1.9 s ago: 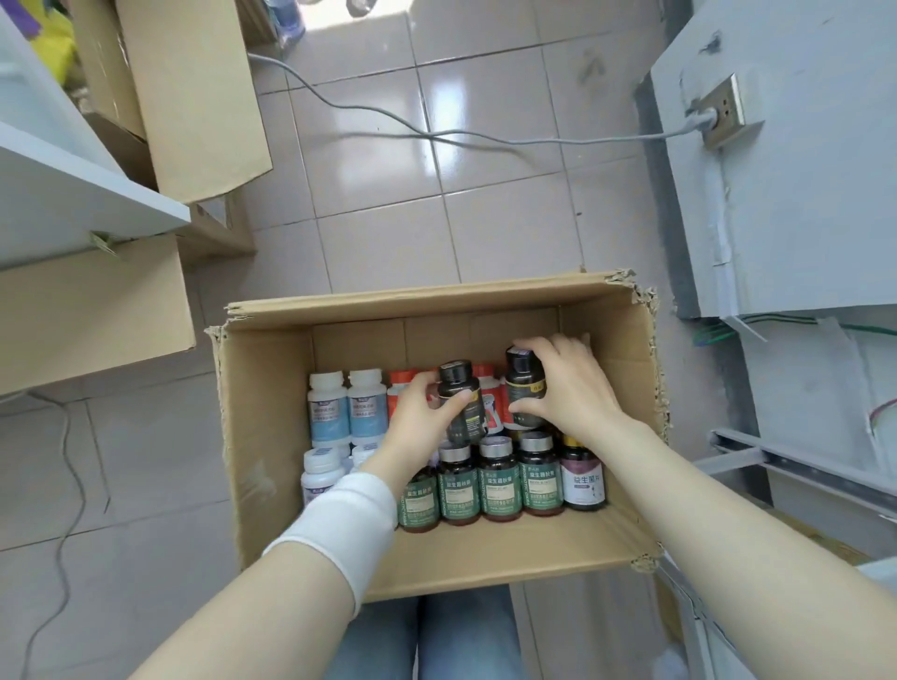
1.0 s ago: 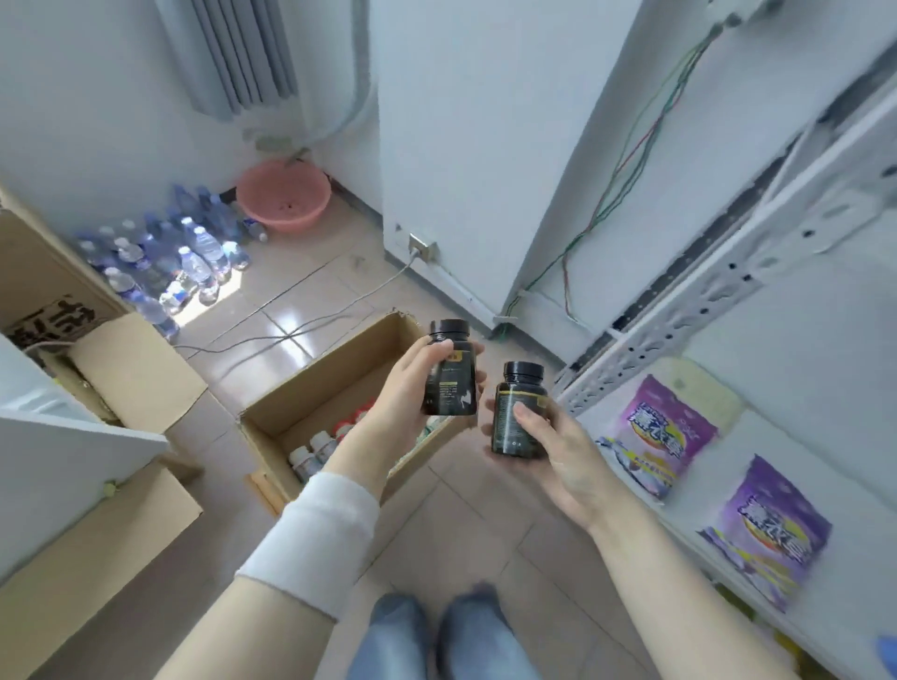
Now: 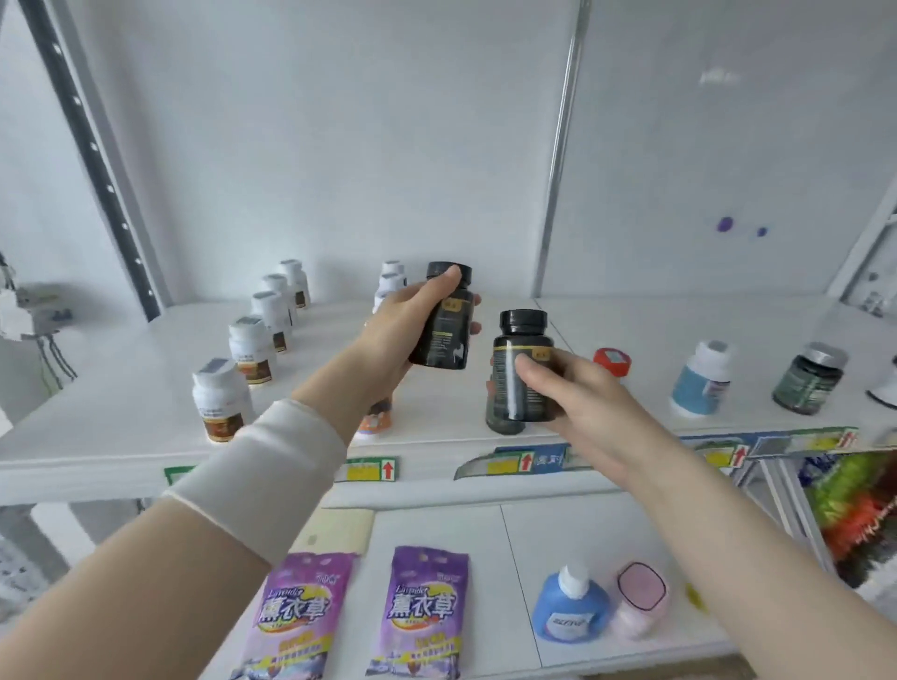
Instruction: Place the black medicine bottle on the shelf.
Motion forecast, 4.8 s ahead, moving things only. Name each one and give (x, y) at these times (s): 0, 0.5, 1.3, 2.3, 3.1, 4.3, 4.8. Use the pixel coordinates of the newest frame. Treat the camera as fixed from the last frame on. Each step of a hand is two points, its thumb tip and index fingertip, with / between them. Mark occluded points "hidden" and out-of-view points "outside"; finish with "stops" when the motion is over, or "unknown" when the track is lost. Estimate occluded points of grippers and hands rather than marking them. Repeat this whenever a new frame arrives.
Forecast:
black medicine bottle: (444, 317) (474, 263) (471, 281) hidden hidden hidden hidden
black medicine bottle: (523, 365) (504, 282) (475, 309) stops
left hand: (459, 272)/(474, 291) (498, 237)/(495, 243) (479, 280)/(475, 272) (407, 266)/(409, 241) outside outside outside
right hand: (515, 361)/(495, 357) (492, 282)/(498, 270) (468, 313)/(478, 291) (455, 282)/(470, 256) outside outside outside

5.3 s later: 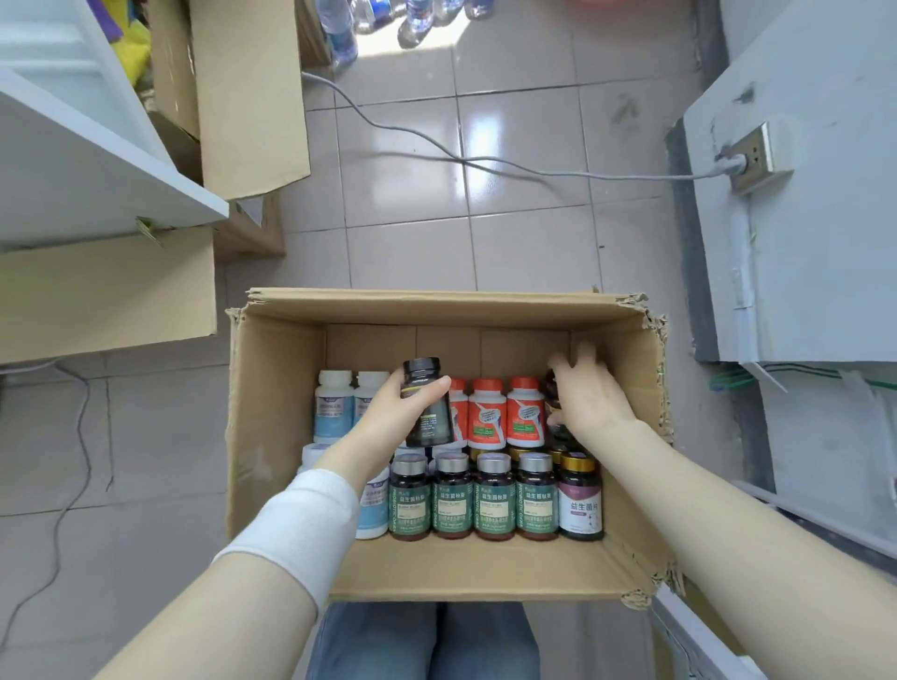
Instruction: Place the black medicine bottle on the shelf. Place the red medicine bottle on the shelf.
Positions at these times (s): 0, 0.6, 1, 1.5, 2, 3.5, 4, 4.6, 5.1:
black medicine bottle: (426, 401) outside hidden hidden hidden hidden hidden hidden hidden
left hand: (450, 377)/(439, 367) (410, 648)/(450, 653) unknown

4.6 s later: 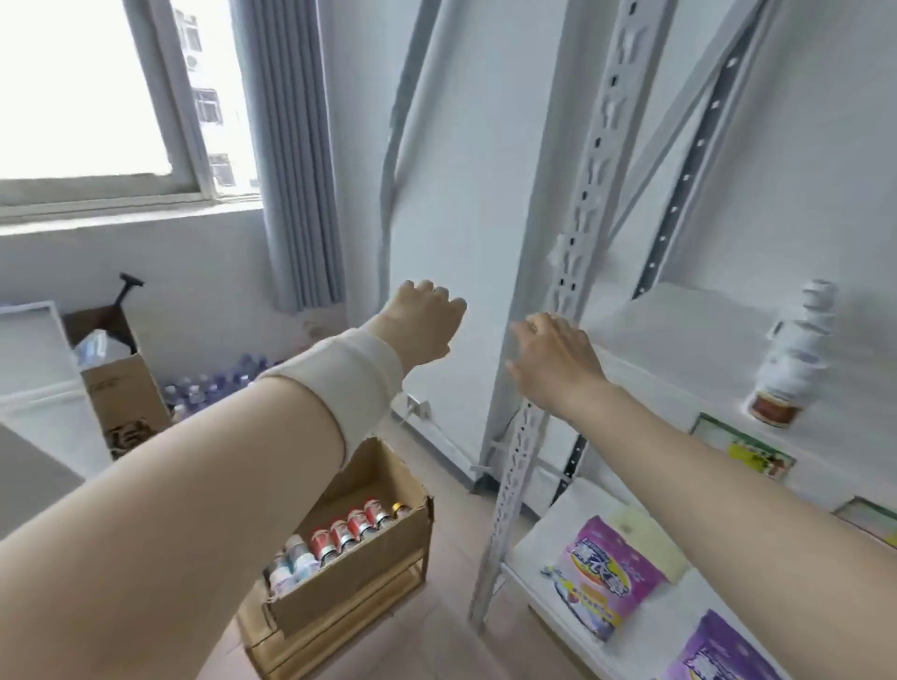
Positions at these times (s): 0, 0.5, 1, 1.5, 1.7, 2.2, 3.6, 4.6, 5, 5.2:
red medicine bottle: (360, 526) (360, 526) (360, 526) (366, 534) (365, 530) (342, 487) outside outside outside outside
red medicine bottle: (377, 515) (377, 515) (377, 515) (379, 514) (379, 512) (372, 475) outside outside outside outside
left hand: (448, 337)/(452, 305) (286, 447)/(285, 432) (341, 512)/(331, 509) (362, 507)/(354, 512) (361, 504)/(352, 509) (329, 469)/(327, 471) outside outside outside outside
right hand: (505, 353)/(517, 325) (366, 444)/(375, 429) (374, 498)/(379, 494) (373, 516)/(385, 513) (370, 516)/(383, 514) (364, 479)/(379, 474) outside outside outside outside

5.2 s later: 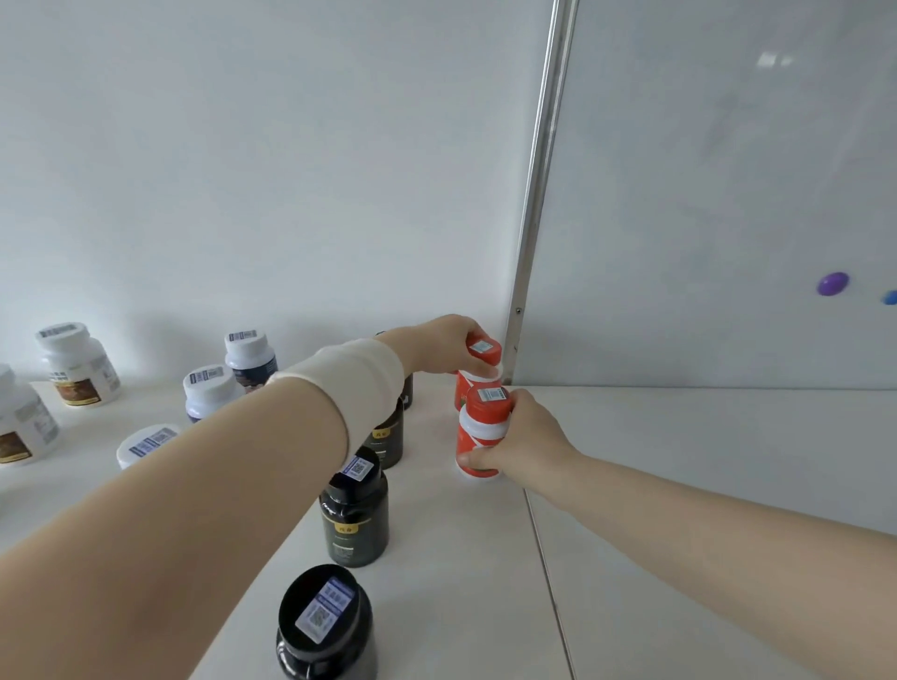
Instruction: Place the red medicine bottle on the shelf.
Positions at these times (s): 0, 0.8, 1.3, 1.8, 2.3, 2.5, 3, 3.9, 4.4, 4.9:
left hand: (497, 369)/(485, 342) (453, 348)/(442, 293) unknown
right hand: (452, 458)/(487, 398) (497, 430)/(522, 360) outside unknown

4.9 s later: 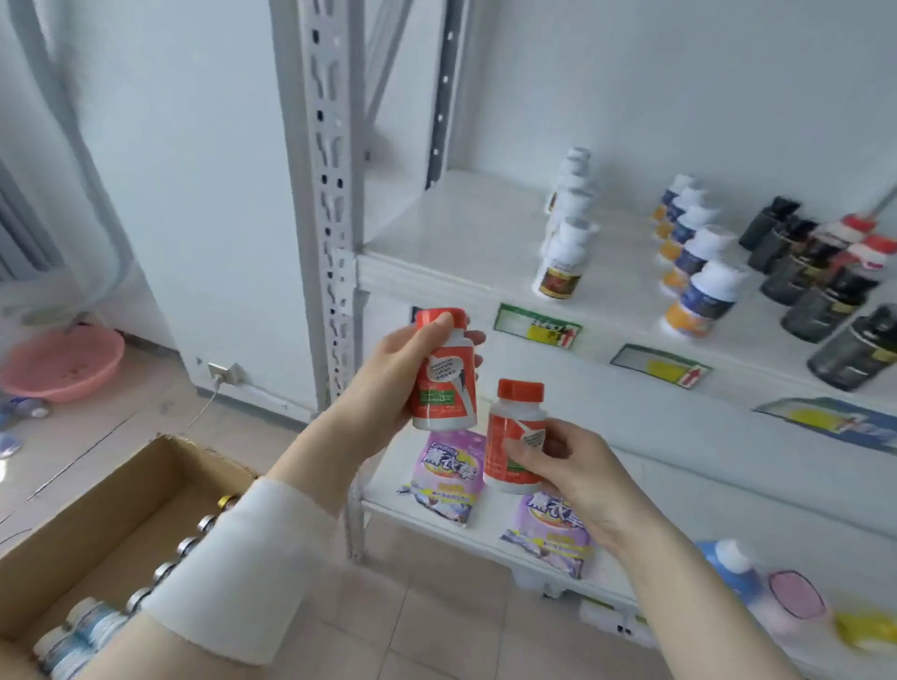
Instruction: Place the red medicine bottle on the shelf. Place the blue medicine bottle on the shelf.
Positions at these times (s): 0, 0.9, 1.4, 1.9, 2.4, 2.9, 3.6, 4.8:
red medicine bottle: (443, 369) outside outside (875, 280) outside outside stops
red medicine bottle: (514, 436) outside outside outside outside stops
left hand: (449, 321)/(473, 328) outside outside (896, 279)/(880, 260) outside outside outside (28, 628)/(32, 619)
right hand: (499, 450)/(502, 433) outside outside (881, 327)/outside outside outside (189, 360)/(185, 290) (80, 608)/(97, 592)

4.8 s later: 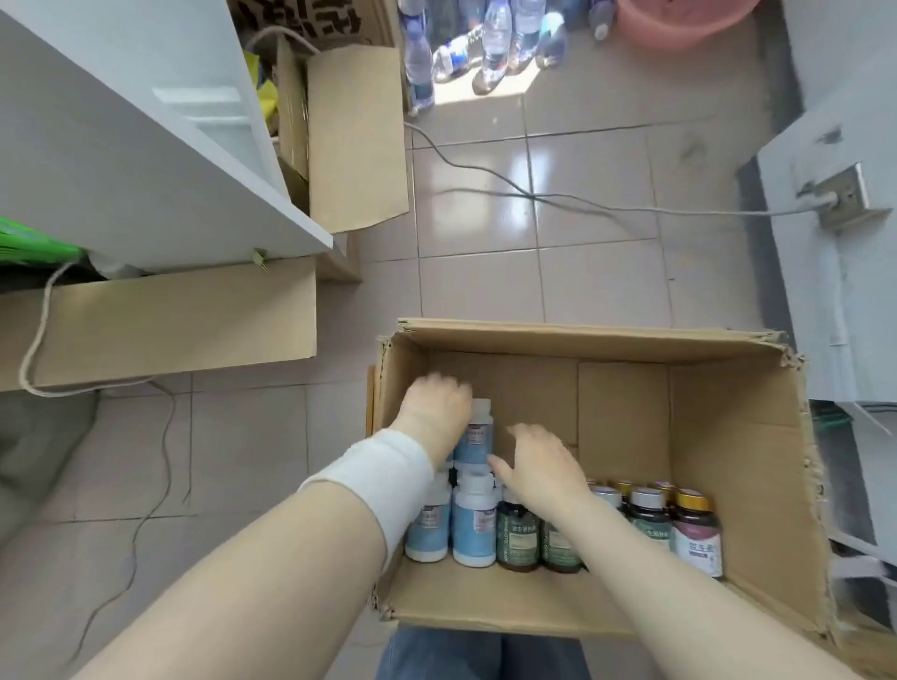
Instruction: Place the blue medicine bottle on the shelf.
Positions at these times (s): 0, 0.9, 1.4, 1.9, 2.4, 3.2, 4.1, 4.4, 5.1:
blue and white medicine bottle: hidden (474, 413) (645, 540) hidden hidden hidden hidden hidden hidden
blue and white medicine bottle: (475, 433) (560, 417) outside hidden hidden hidden hidden hidden hidden
left hand: (446, 407)/(454, 384) (492, 408)/(485, 389) (711, 589)/(692, 455) unknown
right hand: (488, 450)/(508, 426) (543, 423)/(563, 405) outside/(864, 636) unknown

